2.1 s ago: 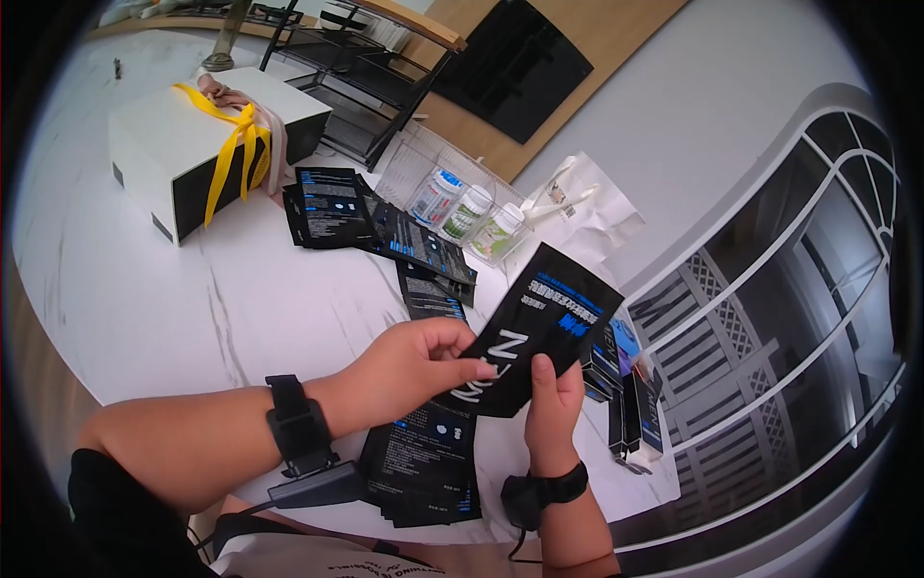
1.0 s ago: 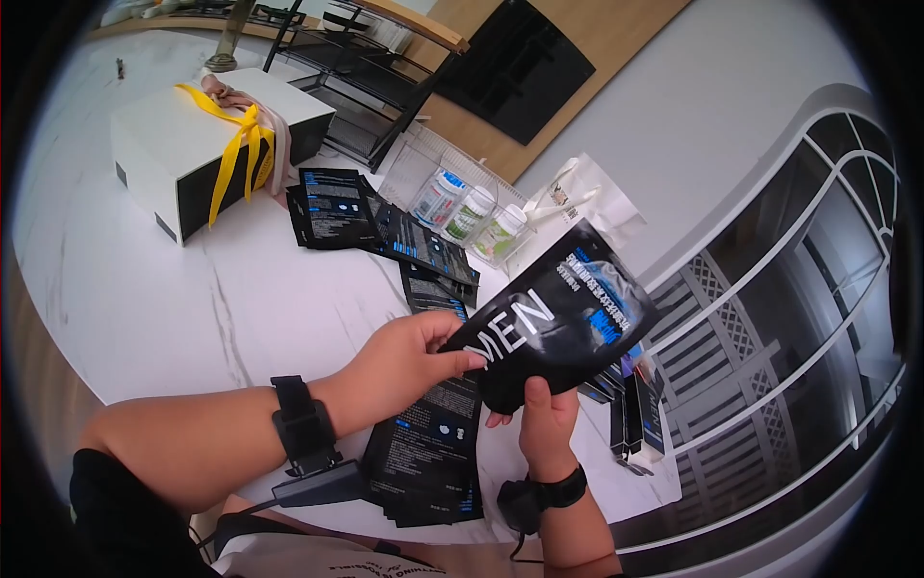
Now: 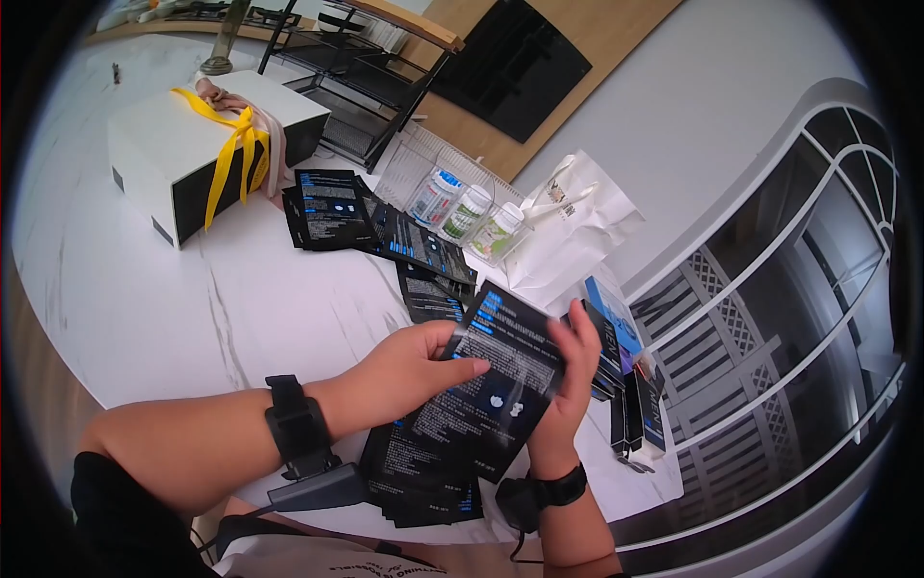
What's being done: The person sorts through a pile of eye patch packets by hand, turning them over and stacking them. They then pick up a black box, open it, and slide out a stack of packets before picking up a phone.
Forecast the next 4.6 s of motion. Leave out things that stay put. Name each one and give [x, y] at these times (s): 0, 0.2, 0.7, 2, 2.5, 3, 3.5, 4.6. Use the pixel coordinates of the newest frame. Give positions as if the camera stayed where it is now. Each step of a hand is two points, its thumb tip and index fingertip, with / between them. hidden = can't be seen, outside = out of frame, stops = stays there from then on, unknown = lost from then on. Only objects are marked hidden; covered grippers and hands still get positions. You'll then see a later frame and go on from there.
black MEN eye patch packet: [488, 379] [498, 368] [485, 390] [514, 382] [505, 359] [518, 338] [522, 336] [542, 314]
left hand: [488, 367]/[494, 360] [485, 369]/[485, 361] [487, 362]/[488, 364] [498, 358]/[497, 340] [473, 349]/[471, 330] [496, 374]/[496, 358] [488, 377]/[493, 365] [487, 371]/[483, 362]
right hand: [516, 365]/[525, 334] [585, 350]/[567, 320] [537, 349]/[535, 343] [552, 382]/[543, 373] [531, 394]/[527, 383] [524, 369]/[517, 349] [533, 373]/[524, 344] [538, 367]/[528, 344]

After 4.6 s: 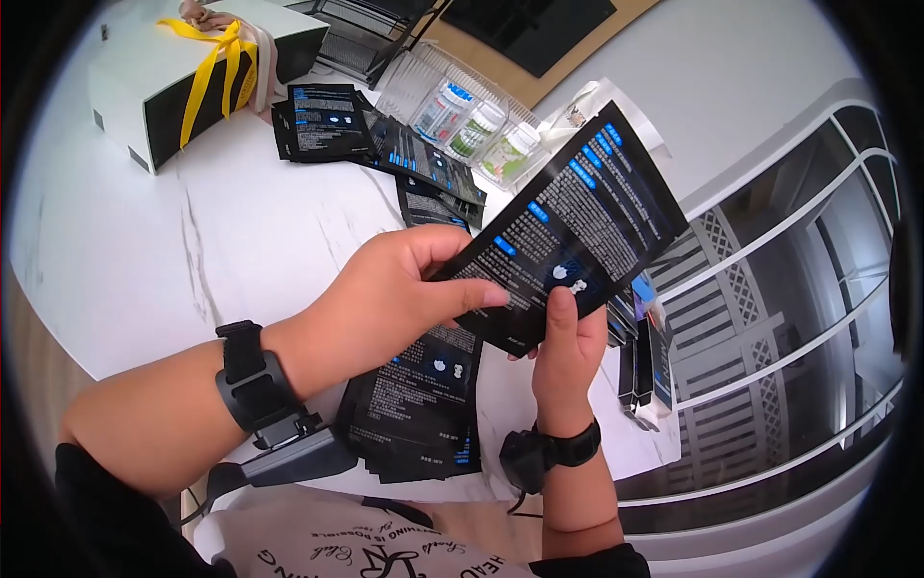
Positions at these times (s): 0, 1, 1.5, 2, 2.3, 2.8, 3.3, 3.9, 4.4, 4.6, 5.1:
black MEN eye patch packet: [566, 231] [597, 215] [591, 209] [569, 230] [562, 225] [499, 251] [429, 343] [442, 353] [493, 379] [511, 397] [511, 397]
left hand: [496, 295]/[492, 285] [477, 274]/[472, 268] [483, 276]/[482, 257] [481, 280]/[484, 270] [493, 306]/[497, 291] [483, 280]/[482, 240] [425, 261]/[425, 209] [429, 271]/[440, 224] [403, 271]/[406, 219] [388, 213]/[408, 155] [372, 174]/[393, 130]
right hand: [558, 296]/[545, 269] [536, 301]/[532, 283] [548, 287]/[544, 270] [546, 308]/[519, 287] [550, 289]/[520, 284] [588, 290]/[548, 246] [475, 297]/[496, 257] [455, 315]/[462, 282] [458, 328]/[454, 303] [455, 329]/[449, 311] [458, 330]/[446, 315]

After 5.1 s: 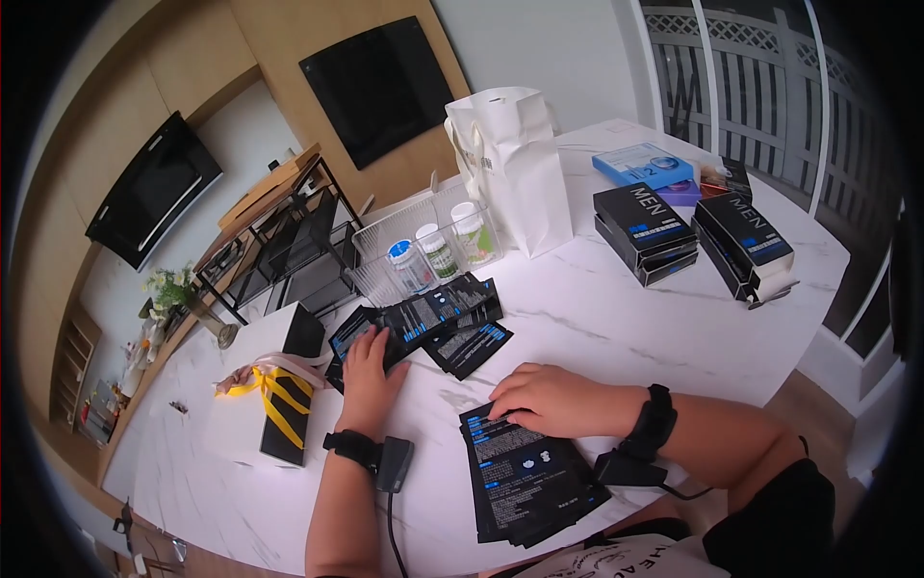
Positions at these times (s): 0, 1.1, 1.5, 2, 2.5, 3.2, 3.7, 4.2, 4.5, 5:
black MEN eye patch packet: [358, 341] [426, 355] [494, 388] [478, 414] [487, 408] [502, 446] [492, 403] [489, 413] [490, 404] [462, 377]
left hand: [403, 364]/[384, 332] [369, 373]/[361, 357] [455, 406]/[431, 376] [326, 383]/[414, 363] [471, 424]/[465, 394] [468, 431]/[469, 409] [486, 427]/[485, 409] [470, 420]/[468, 403] [467, 421]/[467, 402] [449, 413]/[447, 394]
right hand: [516, 419]/[500, 417] [509, 367]/[497, 340] [575, 287]/[513, 302] [513, 389]/[495, 365] [511, 369]/[511, 368] [505, 393]/[508, 394] [521, 356]/[508, 359] [501, 421]/[508, 408] [501, 412]/[500, 398] [497, 413]/[495, 398]

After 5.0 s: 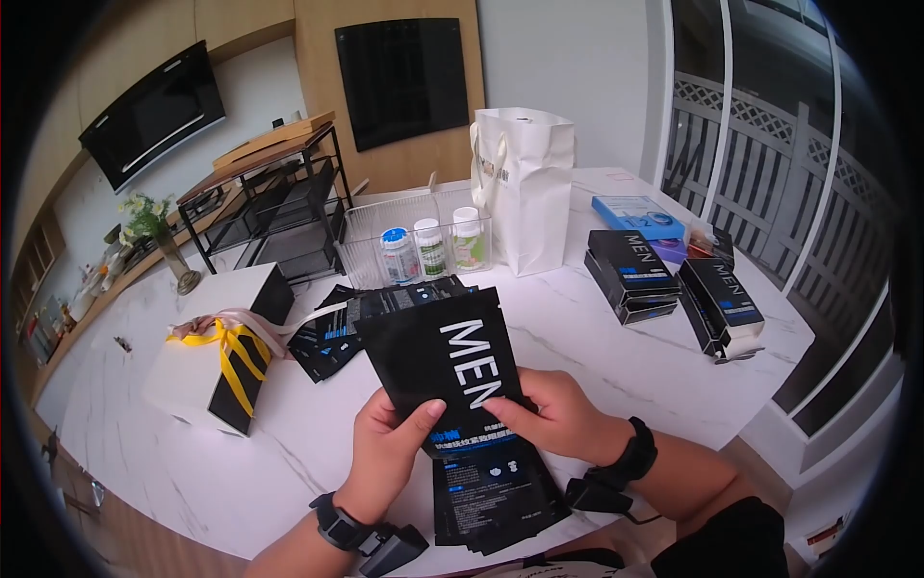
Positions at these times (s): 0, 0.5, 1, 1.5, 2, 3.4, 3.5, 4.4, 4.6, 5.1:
black MEN eye patch packet: [445, 373] [456, 357] [459, 355] [479, 330] [472, 328] [469, 419] [478, 430] [489, 448] [484, 444] [480, 423]
left hand: [439, 404]/[437, 385] [463, 422]/[462, 402] [463, 425]/[462, 403] [464, 418]/[463, 399] [453, 412]/[449, 395] [450, 405]/[449, 383] [459, 416]/[459, 391] [457, 426]/[461, 413] [455, 412]/[458, 398] [469, 421]/[473, 403]
right hand: [489, 411]/[486, 397] [499, 390]/[499, 378] [500, 391]/[503, 382] [513, 377]/[504, 364] [494, 414]/[488, 404] [523, 356]/[505, 332] [504, 373]/[491, 360] [502, 387]/[495, 395] [506, 398]/[501, 402] [494, 398]/[486, 392]

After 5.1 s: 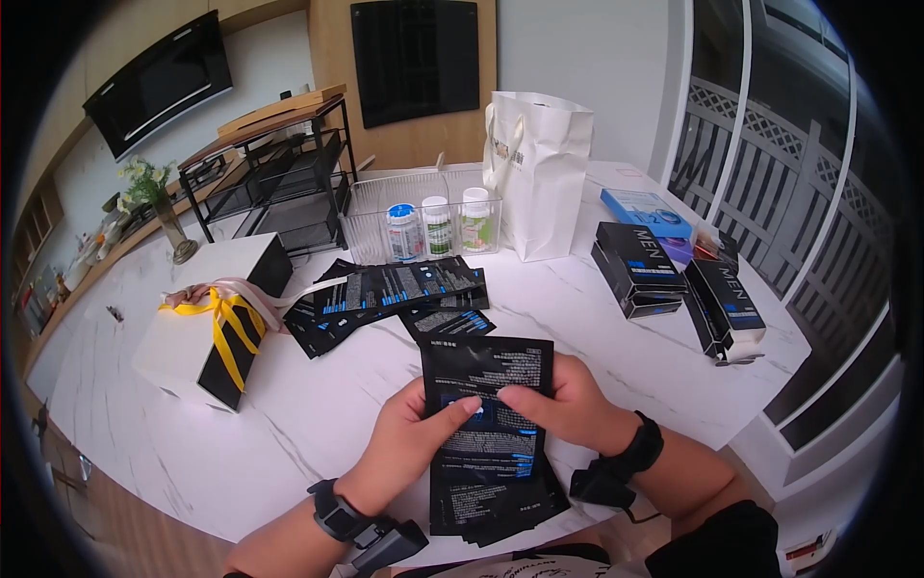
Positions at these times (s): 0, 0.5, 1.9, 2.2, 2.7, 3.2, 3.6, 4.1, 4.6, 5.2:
black MEN eye patch packet: [487, 409] [485, 402] [502, 344] [497, 321] [518, 315] [466, 345] [499, 380] [480, 406] [488, 448] [500, 471]
left hand: [475, 406]/[479, 387] [472, 405]/[474, 385] [469, 394]/[469, 378] [466, 395]/[465, 378] [478, 414]/[482, 401] [431, 369]/[433, 356] [466, 401]/[464, 382] [457, 385]/[445, 348] [389, 354]/[388, 332] [417, 351]/[412, 289]
right hand: [505, 383]/[495, 376] [503, 381]/[488, 368] [521, 355]/[504, 346] [504, 384]/[487, 378] [520, 360]/[502, 356] [490, 404]/[479, 390] [526, 348]/[529, 313] [503, 370]/[498, 338] [489, 409]/[475, 369] [479, 435]/[465, 403]

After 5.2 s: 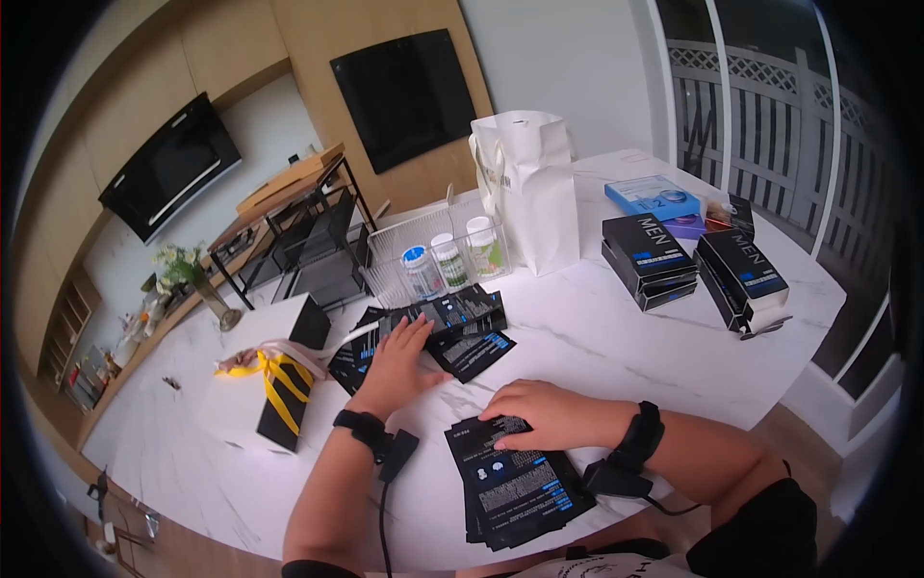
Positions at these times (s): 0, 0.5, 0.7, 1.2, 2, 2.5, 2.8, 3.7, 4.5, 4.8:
black MEN eye patch packet: [439, 314] [436, 318] [429, 318] [440, 330] [466, 382] [498, 434] [504, 439] [497, 424] [492, 409] [494, 404]
left hand: [444, 378]/[430, 325] [424, 357]/[426, 339] [403, 340]/[402, 332] [405, 359]/[395, 360] [421, 389]/[431, 376] [460, 407]/[462, 397] [470, 422]/[468, 410] [459, 410]/[454, 400] [470, 413]/[467, 405] [474, 419]/[474, 409]

